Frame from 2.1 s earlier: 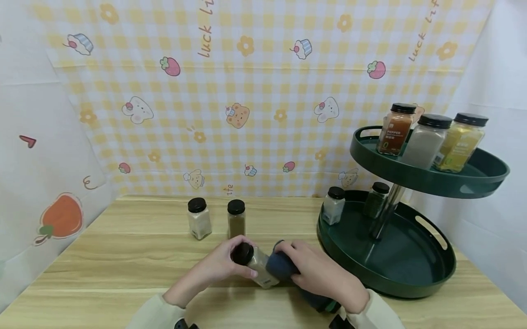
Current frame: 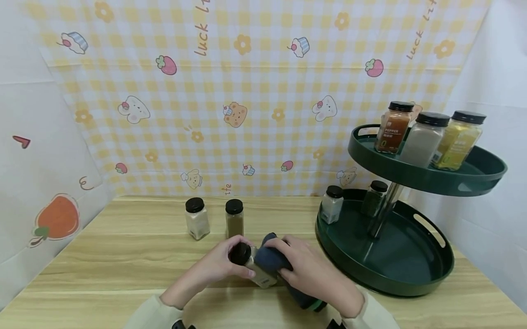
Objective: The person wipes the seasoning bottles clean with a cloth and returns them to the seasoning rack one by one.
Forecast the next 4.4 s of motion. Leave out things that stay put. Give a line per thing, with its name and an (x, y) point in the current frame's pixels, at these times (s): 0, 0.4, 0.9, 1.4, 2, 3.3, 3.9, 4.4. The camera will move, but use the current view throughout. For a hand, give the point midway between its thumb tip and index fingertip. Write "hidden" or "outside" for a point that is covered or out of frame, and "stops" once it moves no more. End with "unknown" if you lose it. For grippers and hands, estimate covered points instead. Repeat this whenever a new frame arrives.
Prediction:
beige seasoning bottle with black cap: (254, 266) (253, 266) (248, 246) (244, 236) (242, 229) (249, 223) stops
dark blue and green cloth: (283, 271) (287, 270) (301, 263) (295, 274) (276, 272) (271, 277) (279, 256) (273, 259)
left hand: (251, 261) (249, 263) (236, 245) (237, 229) (234, 218) (239, 210) stops
right hand: (268, 260) (279, 266) (288, 240) (278, 242) (273, 235) (270, 242) (284, 229) (281, 236)

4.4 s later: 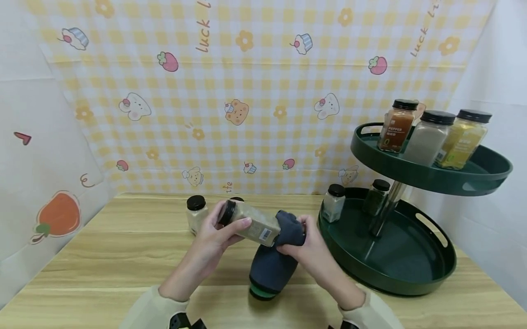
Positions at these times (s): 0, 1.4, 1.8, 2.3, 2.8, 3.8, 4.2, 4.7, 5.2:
dark blue and green cloth: (275, 258) (288, 239) (265, 263) (290, 237) (267, 262) (267, 262) (274, 253) (282, 248) (269, 260)
right hand: (283, 235) (289, 219) (269, 236) (292, 218) (271, 235) (271, 236) (279, 228) (284, 224) (272, 233)

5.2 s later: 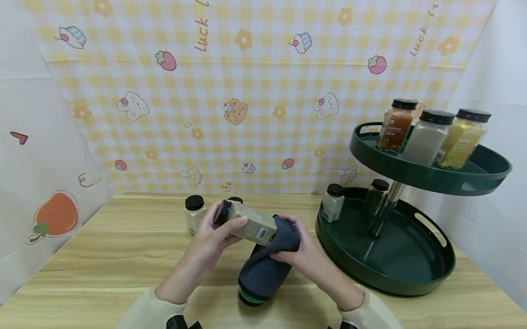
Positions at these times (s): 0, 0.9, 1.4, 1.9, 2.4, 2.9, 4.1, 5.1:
beige seasoning bottle with black cap: (246, 223) (244, 221) (249, 226) (245, 221) (247, 227) (243, 227) (240, 227) (289, 217)
dark blue and green cloth: (268, 260) (262, 269) (288, 238) (264, 268) (282, 245) (301, 262) (298, 283) (298, 283)
left hand: (237, 212) (234, 210) (239, 213) (234, 210) (239, 214) (237, 216) (236, 214) (286, 204)
right hand: (271, 234) (266, 239) (291, 216) (267, 238) (287, 220) (288, 233) (332, 244) (334, 247)

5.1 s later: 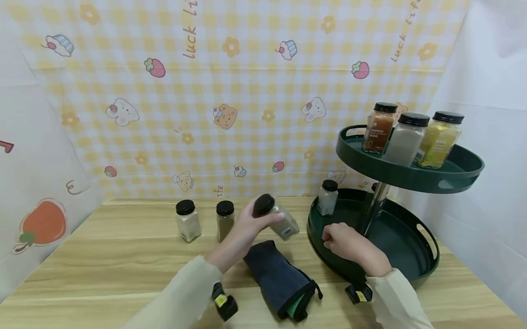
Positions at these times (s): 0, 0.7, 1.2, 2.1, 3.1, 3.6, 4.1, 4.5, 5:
beige seasoning bottle with black cap: (278, 218) (332, 216) (335, 224) (328, 221) (339, 216) stops
dark blue and green cloth: (280, 280) (280, 280) (280, 280) (280, 280) (280, 280) (280, 280) (280, 280) (273, 280) (268, 278)
left hand: (275, 206) (335, 210) (337, 226) (325, 226) (327, 218) (294, 217) (221, 204) (215, 213) (223, 218)
right hand: (323, 247) (338, 263) (339, 263) (336, 259) (335, 258) (335, 258) (317, 250) (264, 256) (257, 272)

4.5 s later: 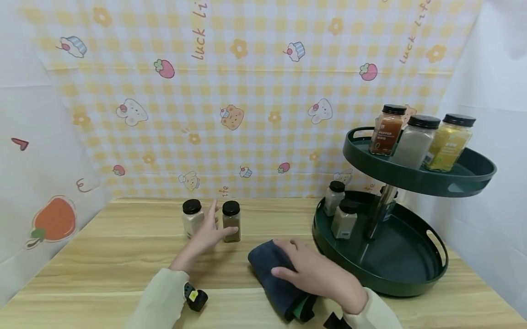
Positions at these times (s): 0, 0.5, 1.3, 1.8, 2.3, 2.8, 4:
dark blue and green cloth: (279, 281) (274, 279) (294, 244) (290, 236) (293, 242) (287, 245) (293, 245)
brown seasoning bottle with black cap: (231, 221) (232, 223) (246, 234) (254, 241) (256, 244) (252, 245) (249, 246)
left hand: (221, 212) (229, 218) (250, 230) (262, 238) (262, 241) (260, 244) (257, 245)
right hand: (269, 257) (262, 273) (291, 227) (282, 225) (286, 231) stops

